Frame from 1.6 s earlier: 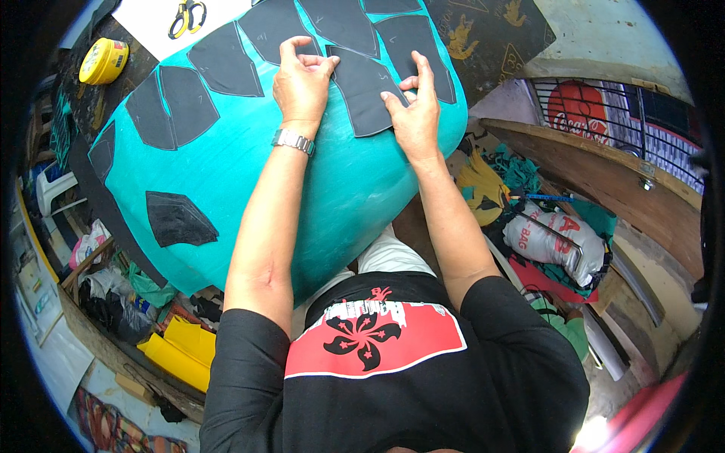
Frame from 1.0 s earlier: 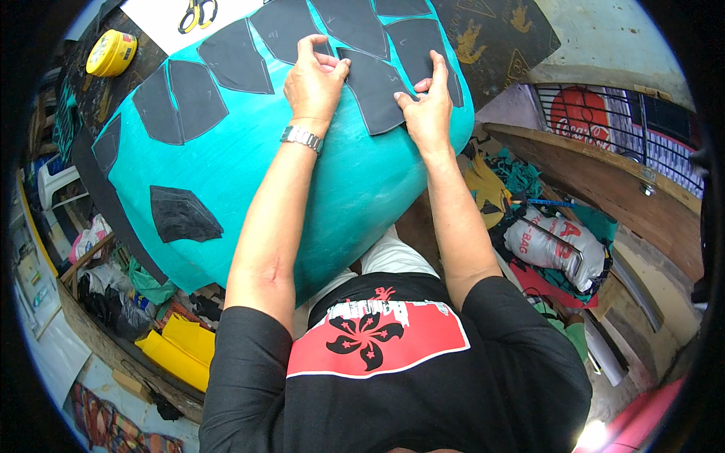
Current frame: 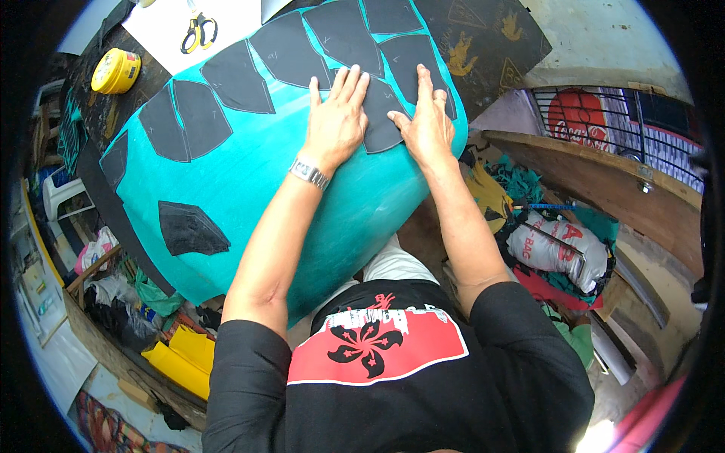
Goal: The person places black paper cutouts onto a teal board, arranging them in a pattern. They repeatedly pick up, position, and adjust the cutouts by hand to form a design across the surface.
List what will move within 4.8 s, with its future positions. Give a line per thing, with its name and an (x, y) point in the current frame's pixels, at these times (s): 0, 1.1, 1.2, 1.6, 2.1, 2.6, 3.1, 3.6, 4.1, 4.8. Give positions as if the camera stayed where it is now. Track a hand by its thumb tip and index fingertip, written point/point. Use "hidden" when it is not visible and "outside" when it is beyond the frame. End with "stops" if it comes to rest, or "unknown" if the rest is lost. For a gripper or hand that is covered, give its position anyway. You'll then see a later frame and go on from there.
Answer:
black paper cutout: (190, 229) (190, 229) (190, 229) (190, 229) (190, 229) (190, 229) (190, 229) (177, 220) (195, 152) (298, 160)
left hand: (361, 107)/(366, 74) (380, 189)/(377, 143) (384, 193)/(378, 146) (395, 188)/(387, 147) (193, 266)/(183, 264) (195, 260)/(181, 260) (192, 253)/(177, 254) (211, 237)/(192, 227) (207, 238)/(175, 223) (304, 165)/(304, 148)
right hand: (394, 117)/(425, 65) (416, 115)/(457, 72) (402, 96)/(436, 56) (332, 38)/(327, 5) (207, 249)/(164, 242) (198, 244)/(166, 239) (197, 246)/(164, 236) (202, 225)/(180, 181) (197, 144)/(208, 75) (319, 170)/(360, 100)

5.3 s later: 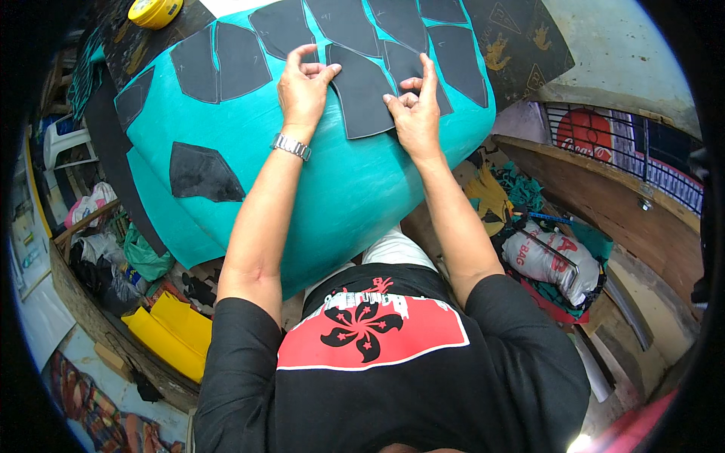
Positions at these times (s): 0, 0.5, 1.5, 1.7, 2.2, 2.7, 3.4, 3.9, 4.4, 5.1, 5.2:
black paper cutout: (362, 93) (358, 88) (355, 78) (355, 78) (355, 78) (355, 78) (358, 85) (357, 92) (355, 99) (357, 91) (357, 91)
left hand: (339, 66)/(316, 52) (332, 65)/(298, 47) (386, 143)/(397, 107) (384, 148)/(390, 109) (321, 104)/(300, 70) (323, 110)/(304, 74) (341, 119)/(326, 73) (344, 118)/(357, 95) (343, 89)/(333, 68) (327, 75)/(320, 70) (328, 75)/(319, 69)
right hand: (385, 100)/(424, 55) (384, 94)/(414, 51) (396, 113)/(432, 53) (409, 93)/(442, 46) (351, 136)/(333, 93) (351, 134)/(312, 121) (362, 136)/(325, 124) outside (365, 140)/(397, 82) (388, 108)/(411, 72) (388, 105)/(412, 71)

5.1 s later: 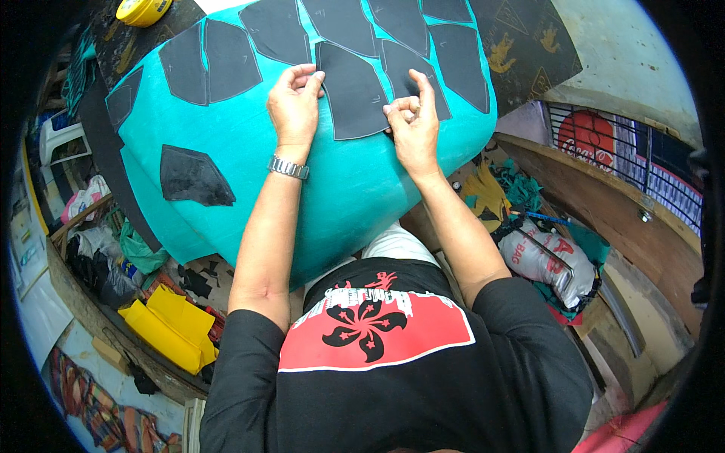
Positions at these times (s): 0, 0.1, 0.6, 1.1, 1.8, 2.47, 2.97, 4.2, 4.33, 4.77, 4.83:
black paper cutout: (195, 177) (195, 177) (195, 177) (195, 177) (195, 177) (195, 177) (185, 164) (298, 147) (308, 124) (305, 109) (305, 108)
left hand: (321, 73)/(315, 68) (323, 74)/(313, 67) (337, 81)/(312, 62) (367, 113)/(334, 60) (370, 173)/(362, 139) (198, 209)/(182, 200) (212, 192)/(202, 178) (272, 132)/(264, 113) (283, 104)/(270, 89) (282, 88)/(254, 72) (282, 87)/(253, 72)
right hand: (385, 110)/(411, 72) (385, 107)/(412, 72) (384, 113)/(416, 72) (400, 120)/(443, 63) (278, 25)/outside (223, 195)/(180, 172) (214, 186)/(182, 159) (305, 158)/(354, 105) (320, 139)/(367, 91) (322, 116)/(357, 70) (321, 115)/(355, 69)

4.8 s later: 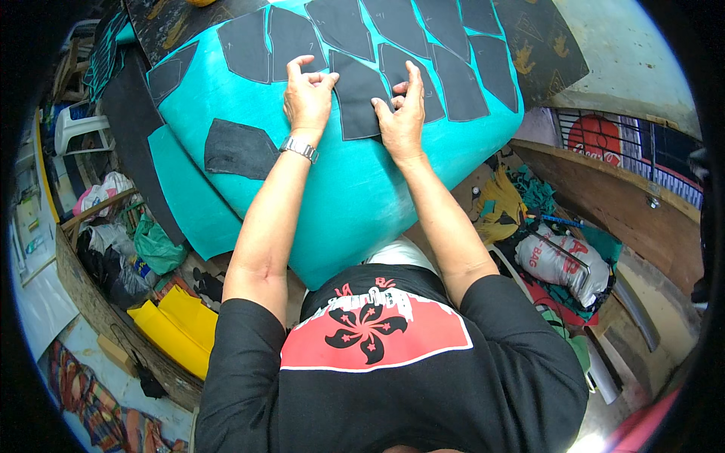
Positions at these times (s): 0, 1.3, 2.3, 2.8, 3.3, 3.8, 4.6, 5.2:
black paper cutout: (358, 96) (358, 76) (349, 83) (340, 98) (358, 108) (359, 102) (359, 103) (364, 99)
left hand: (338, 75)/(309, 60) (348, 108)/(359, 91) (350, 109)/(337, 79) (318, 74)/(341, 75) (341, 88)/(335, 81) (338, 81)/(313, 65) (360, 95)/(322, 58) (379, 113)/(341, 51)
right hand: (374, 103)/(408, 63) (387, 83)/(425, 53) (373, 100)/(345, 58) (373, 112)/(343, 74) (380, 132)/(420, 91) (381, 129)/(414, 90) (382, 122)/(417, 78) (410, 126)/(456, 89)

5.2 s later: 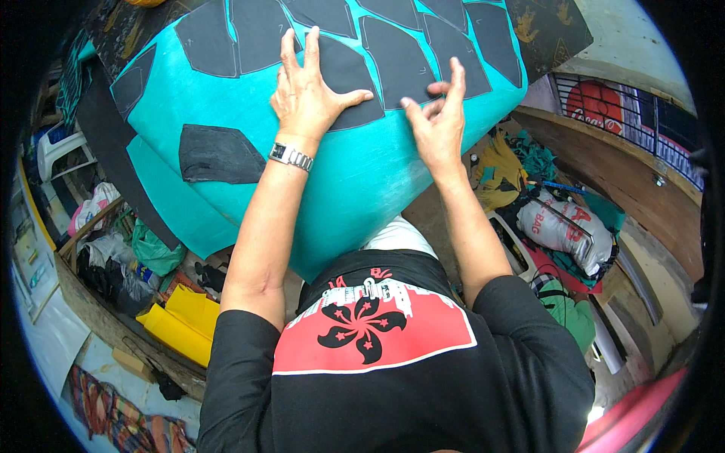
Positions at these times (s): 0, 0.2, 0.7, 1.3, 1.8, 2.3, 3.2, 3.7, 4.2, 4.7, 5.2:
black paper cutout: (220, 154) (220, 154) (220, 154) (220, 154) (199, 150) (102, 177) (279, 137) (273, 191) (271, 153) (276, 136) (273, 134)
left hand: (366, 93)/(315, 28) (367, 114)/(327, 54) (365, 163)/(350, 125) (224, 185)/(215, 183) (235, 166)/(231, 153) (96, 178)/(102, 179) (270, 111)/(254, 86) (286, 177)/(298, 132) (270, 129)/(273, 111) (267, 97)/(248, 80) (268, 94)/(240, 79)
right hand: (402, 106)/(453, 62) (380, 55)/(429, 11) (270, 18)/outside (236, 173)/(182, 154) (238, 154)/(213, 121) (237, 157)/(240, 107) (306, 145)/(346, 93) (269, 139)/(238, 59) (298, 167)/(346, 107) (310, 147)/(334, 103) (310, 144)/(337, 99)

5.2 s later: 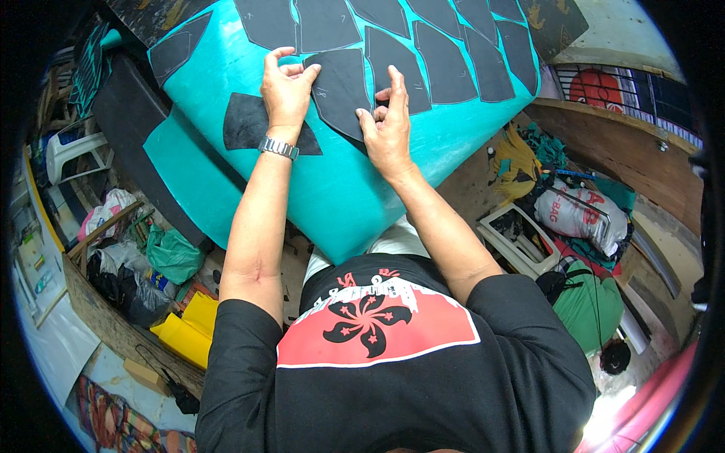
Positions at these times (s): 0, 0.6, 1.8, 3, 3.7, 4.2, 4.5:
black paper cutout: (339, 92) (340, 92) (271, 101) stops
black paper cutout: (250, 122) (250, 122) (250, 122) (250, 122) (215, 109) (275, 109) (269, 151)
left hand: (320, 67)/(291, 52) (319, 68)/(295, 50) (391, 202)/(373, 147) (271, 160)/(260, 153) (285, 160)/(283, 144) (258, 96)/(254, 84) (254, 164)/(244, 116)
right hand: (363, 114)/(394, 67) (368, 121)/(412, 79) (280, 67)/(274, 28) (287, 159)/(245, 139) (280, 134)/(238, 66) (305, 130)/(328, 67) (326, 141)/(254, 75)

